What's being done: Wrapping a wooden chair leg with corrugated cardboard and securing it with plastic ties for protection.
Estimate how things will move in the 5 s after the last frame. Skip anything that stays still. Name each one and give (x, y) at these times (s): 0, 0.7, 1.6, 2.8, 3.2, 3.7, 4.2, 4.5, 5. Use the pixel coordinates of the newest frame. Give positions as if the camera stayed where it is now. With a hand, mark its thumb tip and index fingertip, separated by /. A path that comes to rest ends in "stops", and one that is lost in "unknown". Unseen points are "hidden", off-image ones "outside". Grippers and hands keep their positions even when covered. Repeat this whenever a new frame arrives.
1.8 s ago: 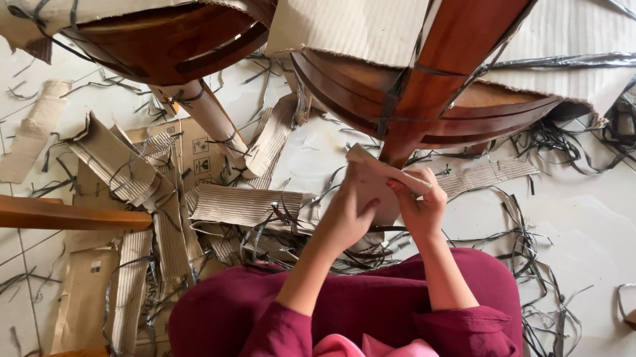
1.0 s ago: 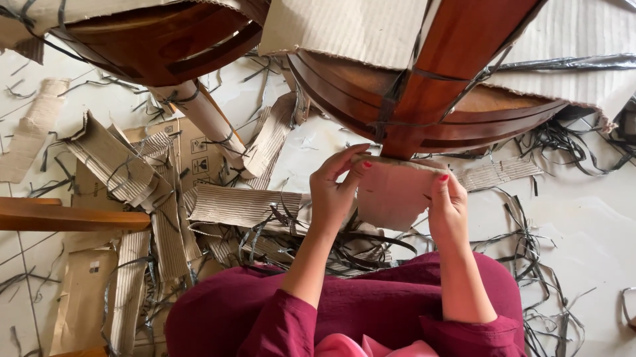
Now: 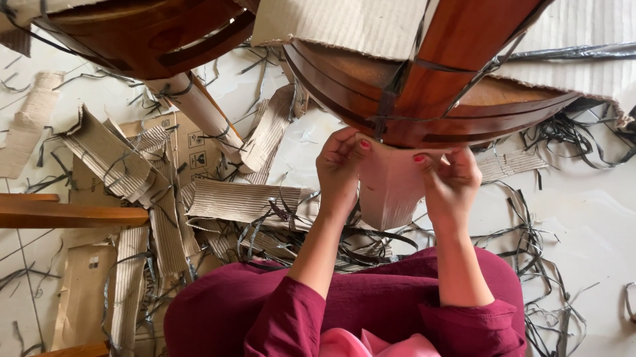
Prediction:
left hand: (366, 143)/(360, 132) (363, 152)/(357, 135) (376, 154)/(374, 153) (366, 156)/(371, 157) (371, 154)/(375, 156) (377, 146)/(371, 141) (398, 157)/(386, 137) (392, 160)/(382, 136) (338, 206)/(340, 183)
right hand: (417, 159)/(431, 148) (410, 168)/(416, 163) (417, 167)/(411, 168) (419, 167)/(424, 159) (415, 162)/(422, 163) (409, 151)/(426, 156) (409, 154)/(413, 155) (409, 155)/(414, 154) (411, 178)/(420, 170)

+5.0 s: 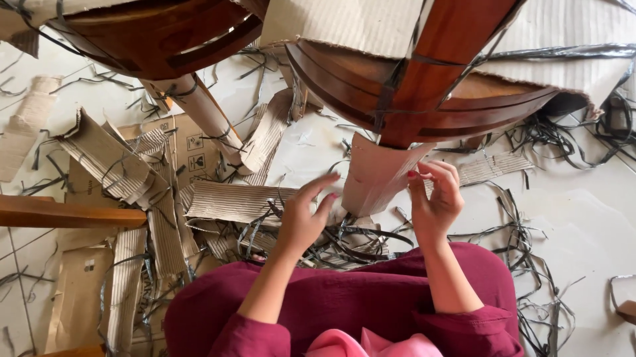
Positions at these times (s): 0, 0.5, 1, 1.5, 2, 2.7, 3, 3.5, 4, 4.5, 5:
corrugated cardboard piece: (378, 175) (378, 175) (378, 175) (378, 175) (378, 175) (389, 164) (392, 164) (385, 166) (386, 167) (384, 164) (390, 170)
black plastic tie: hidden hidden (338, 234) (327, 225) (368, 212) (436, 163) (435, 162) (423, 154) (405, 171) (381, 168) (384, 172)
left hand: (337, 195)/(339, 173) (315, 242)/(323, 237) (325, 262)/(327, 260) (321, 230)/(324, 217) (352, 232)/(350, 209) (395, 171)/(370, 148) (403, 172)/(375, 150) (401, 168)/(373, 157) (379, 169)/(368, 145) (363, 149)/(365, 146) (383, 167)/(377, 165)
right hand: (407, 167)/(416, 160) (358, 230)/(353, 226) (338, 226)/(345, 226) (332, 218)/(332, 218) (388, 208)/(383, 205) (448, 187)/(450, 170) (418, 168)/(444, 151) (443, 165)/(444, 155) (386, 179)/(391, 160) (375, 166)/(398, 165) (382, 175)/(409, 176)

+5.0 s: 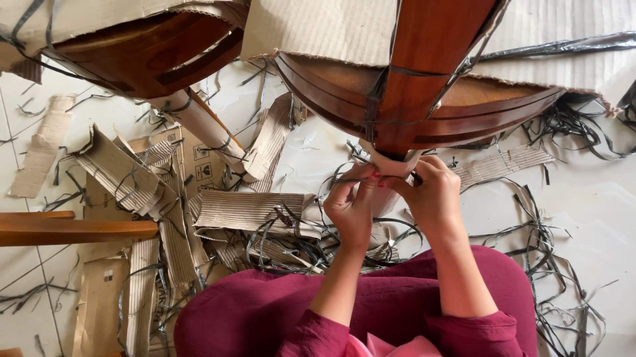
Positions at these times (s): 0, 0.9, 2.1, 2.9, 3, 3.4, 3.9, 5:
corrugated cardboard piece: (387, 177) (392, 164) stops
black plastic tie: (382, 178) (407, 177) (399, 172) (386, 175) (387, 175) (388, 175) (394, 173) (405, 167)
left hand: (379, 173)/(372, 171) (399, 176)/(410, 171) (398, 171)/(396, 166) (384, 178)/(383, 177) (385, 178)/(387, 180) (388, 181)/(384, 179) (385, 173)/(383, 178) (406, 172)/(400, 171)
right hand: (380, 180)/(408, 180) (405, 181)/(408, 195) (408, 169)/(399, 180) (394, 177)/(391, 181) (394, 177)/(392, 181) (397, 176)/(395, 180) (412, 163)/(411, 174) (413, 162)/(417, 168)

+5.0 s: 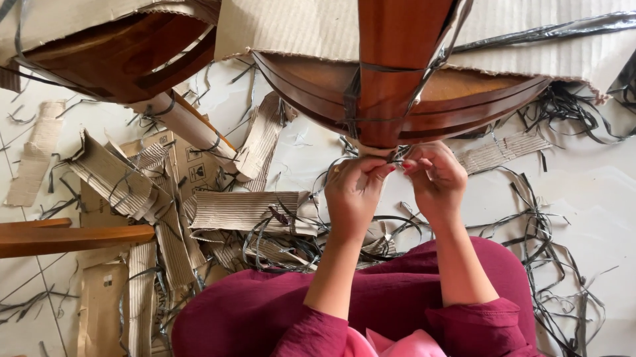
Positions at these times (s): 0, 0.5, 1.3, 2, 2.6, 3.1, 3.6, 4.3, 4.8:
black plastic tie: (395, 161) (387, 161) (383, 163) (376, 163) (376, 163) (375, 163) (373, 165) (376, 171) (376, 171)
left hand: (395, 165)/(388, 165) (388, 167)/(392, 162) (384, 170)/(370, 156) (376, 172)/(346, 151) (380, 171)/(350, 154) (381, 173)/(349, 155) (370, 171)/(352, 171) (299, 254)/(304, 243) (296, 246)/(303, 233)
right hand: (402, 155)/(407, 161) (389, 166)/(389, 169) (397, 158)/(387, 169) (386, 162)/(385, 166) (388, 168)/(384, 167) (390, 166)/(386, 166) (392, 161)/(394, 161) (347, 236)/(355, 234) (328, 255)/(331, 253)

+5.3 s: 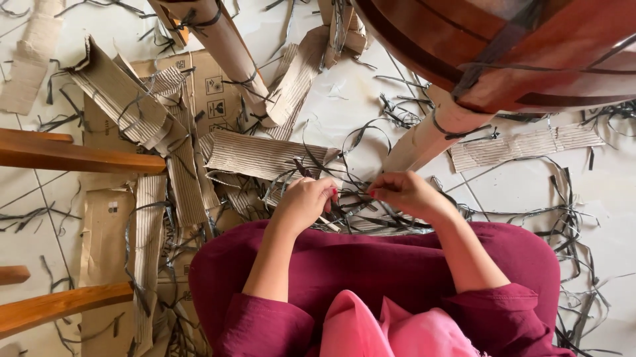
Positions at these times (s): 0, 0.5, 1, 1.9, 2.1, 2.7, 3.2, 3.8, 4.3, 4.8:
black plastic tie: (353, 193) (440, 190) (447, 128) (413, 152) (415, 153) (400, 172) (411, 177) (418, 174) (424, 172) (406, 160)
left hand: (335, 188)/(334, 197) (340, 203)/(341, 212) (388, 128)/(396, 99) (393, 165)/(387, 166) (399, 176)/(392, 172) (414, 191)/(411, 194) (408, 165)/(412, 157) (422, 164)/(426, 162) (422, 168)/(423, 168) (410, 153)/(404, 153)
right hand: (376, 193)/(372, 193) (488, 189)/(481, 184) (447, 131)/(445, 123) (437, 144)/(433, 144) (438, 147)/(435, 144) (404, 163)/(399, 178) (411, 168)/(406, 184) (417, 184)/(415, 194) (423, 170)/(430, 168) (423, 168)/(412, 168)

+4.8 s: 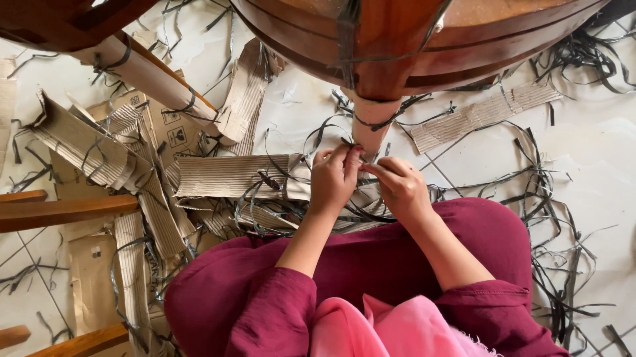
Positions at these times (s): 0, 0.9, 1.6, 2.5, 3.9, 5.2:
black plastic tie: (360, 160) (362, 165) (366, 152) (370, 153) (375, 156) (374, 158)
left hand: (363, 151)/(359, 152) (340, 164)/(343, 168) (353, 154)/(352, 159) (376, 161)/(377, 158) (383, 159)/(375, 158) (373, 168)/(372, 163)
right hand: (377, 165)/(366, 167) (379, 165)/(374, 166) (385, 141)/(389, 146) (382, 138)/(387, 143) (387, 158)/(381, 152) (383, 160)/(384, 155)

